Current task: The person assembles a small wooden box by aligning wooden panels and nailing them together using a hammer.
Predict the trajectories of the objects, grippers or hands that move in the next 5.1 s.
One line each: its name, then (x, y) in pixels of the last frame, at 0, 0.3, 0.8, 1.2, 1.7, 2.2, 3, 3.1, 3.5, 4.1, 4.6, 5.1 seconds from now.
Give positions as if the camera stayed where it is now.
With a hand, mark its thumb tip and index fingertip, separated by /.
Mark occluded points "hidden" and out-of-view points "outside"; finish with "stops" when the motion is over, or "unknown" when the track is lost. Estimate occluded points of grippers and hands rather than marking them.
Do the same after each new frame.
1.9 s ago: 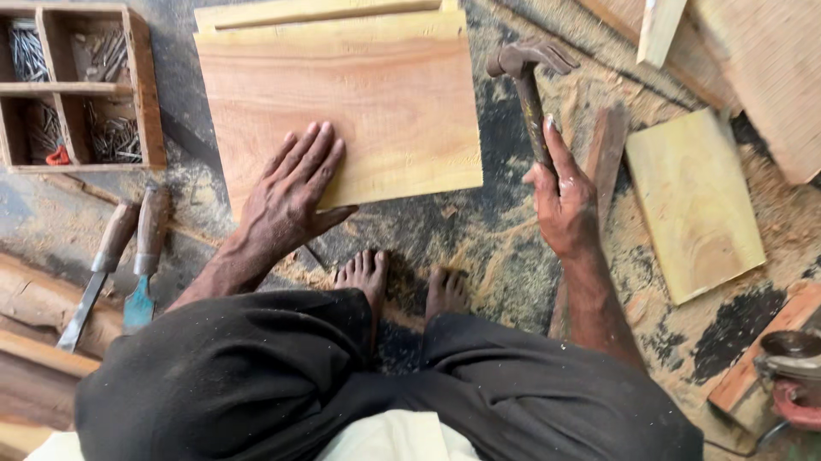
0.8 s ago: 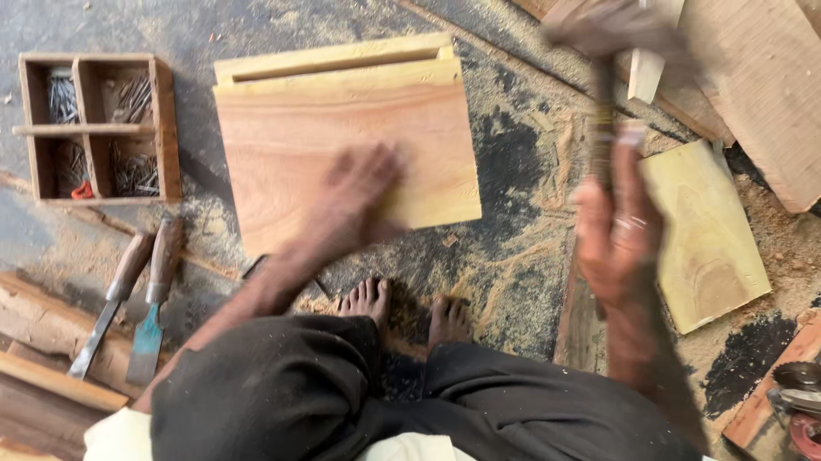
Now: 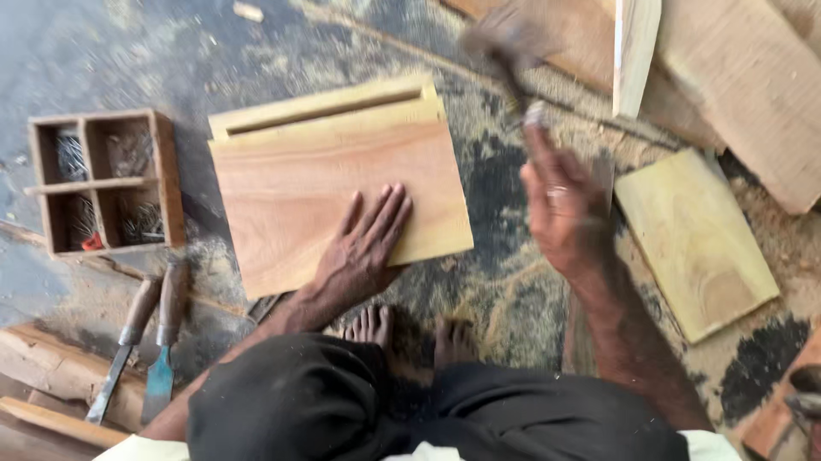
claw hammer: (523, 102) (489, 111) (520, 109) (509, 121) (466, 137) (518, 96) (538, 252) (535, 257) (544, 262) (535, 250) (561, 273) (622, 242)
left hand: (411, 273)/(405, 201) (412, 267)/(407, 192) (412, 269)/(406, 198) (414, 270)/(405, 200) (409, 275)/(407, 208) (413, 261)/(402, 193) (359, 262)/(340, 222) (228, 291)/(231, 258) (124, 241)/(127, 243) (53, 171)/(52, 171) (78, 160)/(72, 166) (30, 138)/(16, 142)
right hand: (536, 179)/(538, 137) (507, 176)/(503, 134) (531, 179)/(533, 141) (513, 187)/(509, 155) (479, 182)/(473, 152) (523, 168)/(532, 122) (534, 275)/(542, 281) (525, 280)/(534, 284) (501, 276)/(514, 278) (485, 248)/(499, 246) (541, 291)/(557, 289) (621, 280)/(631, 288)

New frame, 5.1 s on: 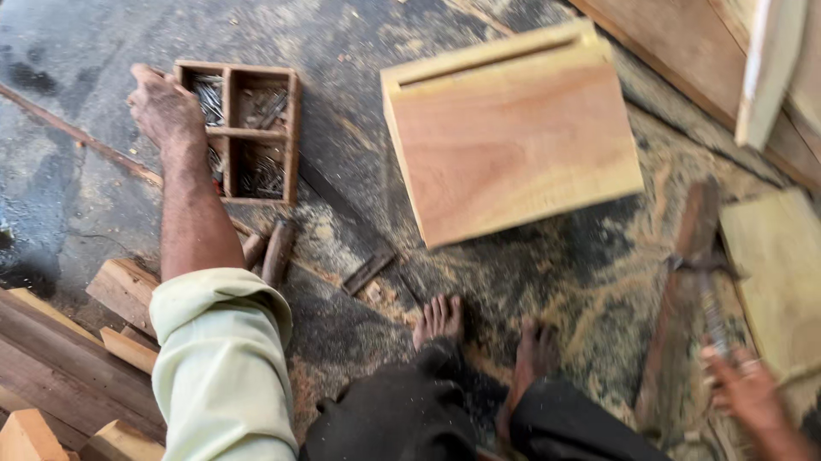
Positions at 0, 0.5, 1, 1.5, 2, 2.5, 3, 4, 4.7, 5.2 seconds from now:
claw hammer: (712, 314) (776, 357) outside (748, 348) (684, 270) (709, 276) (688, 288) (646, 325) (638, 334) (575, 331)
small nail: hidden (375, 198) (576, 221) (625, 211) (621, 208) (617, 211) (620, 217) (627, 221) hidden hidden
left hand: (171, 80)/(158, 82) (349, 185)/(352, 185) (572, 228)/(576, 218) (618, 216)/(619, 210) (621, 214)/(620, 205) (612, 218)/(611, 211) (615, 217)/(612, 210) (627, 222)/(623, 215) (638, 234)/(647, 226) (637, 210)/(632, 206)
right hand: (704, 352)/(710, 362) (800, 431)/(813, 416) outside (720, 394)/(775, 353) (661, 322)/(701, 284) (689, 341)/(721, 305) (669, 343)/(697, 310) (644, 368)/(660, 328) (639, 369)/(649, 330) (582, 363)/(583, 327)

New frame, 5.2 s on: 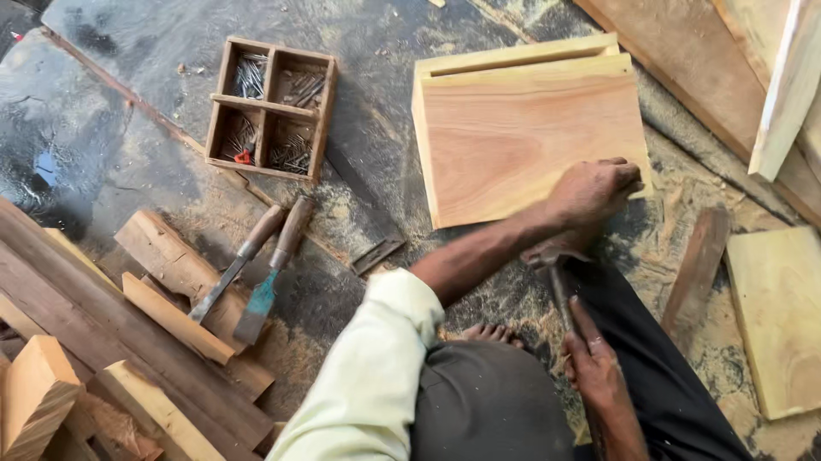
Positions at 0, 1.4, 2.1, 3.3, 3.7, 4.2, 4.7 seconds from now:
claw hammer: (563, 305) (521, 299) (522, 302) (707, 248) (654, 229) (665, 222) (784, 254)
left hand: (632, 190)/(629, 186) (286, 62)/(284, 64) (415, 97)/(422, 83) (618, 174)/(620, 171) (616, 179)/(615, 175) (616, 180)/(613, 174) (581, 206)/(602, 144)
right hand: (566, 334)/(571, 302) (525, 325)/(530, 304) (523, 323)/(528, 302) (677, 295)/(724, 262) (639, 270)/(673, 236) (646, 272)/(680, 239) (742, 299)/(813, 262)

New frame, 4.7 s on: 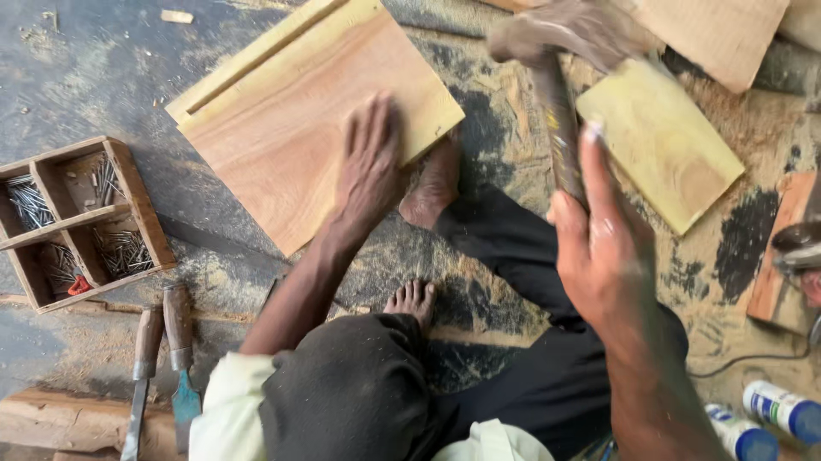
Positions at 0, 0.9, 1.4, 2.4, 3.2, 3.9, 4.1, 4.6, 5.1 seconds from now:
claw hammer: (564, 141) (515, 133) (525, 151) (463, 163) (462, 161) (443, 158) (484, 150) (469, 174) (491, 148)
left hand: (422, 169)/(396, 104) (412, 172)/(383, 122) (394, 172)/(372, 118) (388, 166)/(369, 119) (387, 168)/(378, 122) (392, 164)/(376, 120) (386, 165)/(378, 117) (405, 177)/(388, 133) (399, 183)/(374, 135)
right hand: (559, 200)/(588, 136) (522, 204)/(532, 155) (511, 215)/(528, 173) (466, 207)/(469, 170) (472, 203)/(470, 163) (468, 204)/(468, 164) (486, 213)/(488, 175) (477, 201)/(476, 159) (510, 207)/(513, 165)

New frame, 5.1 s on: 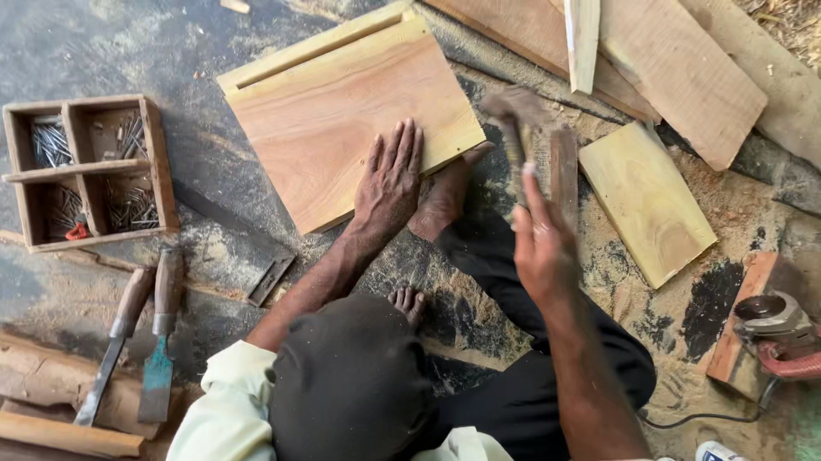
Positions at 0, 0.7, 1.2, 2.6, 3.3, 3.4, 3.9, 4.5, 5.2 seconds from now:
claw hammer: (517, 160) (522, 154) (483, 167) (551, 199) (554, 189) (548, 185) (548, 195) (574, 204) (583, 199)
wooden box: (351, 118) (351, 118) (356, 120) (386, 90) stops
four-compartment wooden nail tray: (87, 170) (87, 170) (87, 170) (87, 170) (112, 182) (105, 180) (186, 169) (239, 183) (239, 183)
left hand: (425, 180)/(415, 132) (413, 171)/(414, 127) (415, 171)/(418, 129) (171, 214)/(176, 212) (132, 197)/(129, 207) (105, 184)/(109, 199) (169, 168)/(163, 171) (149, 181)/(146, 183) (195, 167)/(197, 168)
right hand: (523, 215)/(533, 179) (511, 210)/(522, 172) (490, 212)/(497, 174) (545, 223)/(553, 184) (554, 217)/(562, 184) (550, 220)/(557, 187) (543, 220)/(554, 189) (574, 225)/(580, 201) (581, 221)/(579, 232)

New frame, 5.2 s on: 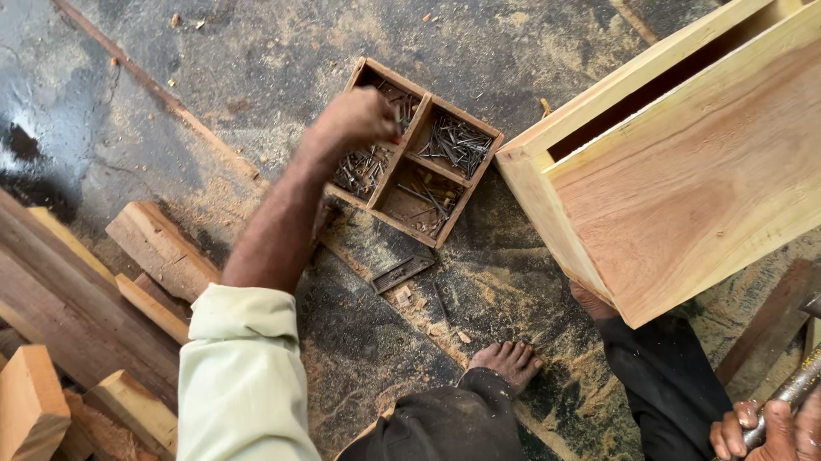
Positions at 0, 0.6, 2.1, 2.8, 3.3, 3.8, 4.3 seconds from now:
claw hammer: (795, 384) (796, 401) outside (760, 330) (685, 266) (686, 284) (633, 251)
small nail: hidden hidden hidden (597, 173) (594, 176) (580, 178) hidden
left hand: (390, 118)/(389, 117) (362, 88)/(358, 92) (458, 108)/(458, 101) (593, 183)/(598, 177) (588, 185)/(593, 179) (597, 223)/(573, 220) (591, 223)/(572, 222)
right hand: (774, 405)/(762, 413) (777, 418)/(761, 431) (802, 439)/outside (715, 387)/(786, 355) (655, 324)/(696, 280) (651, 352)/(705, 326) (628, 316)/(670, 277)

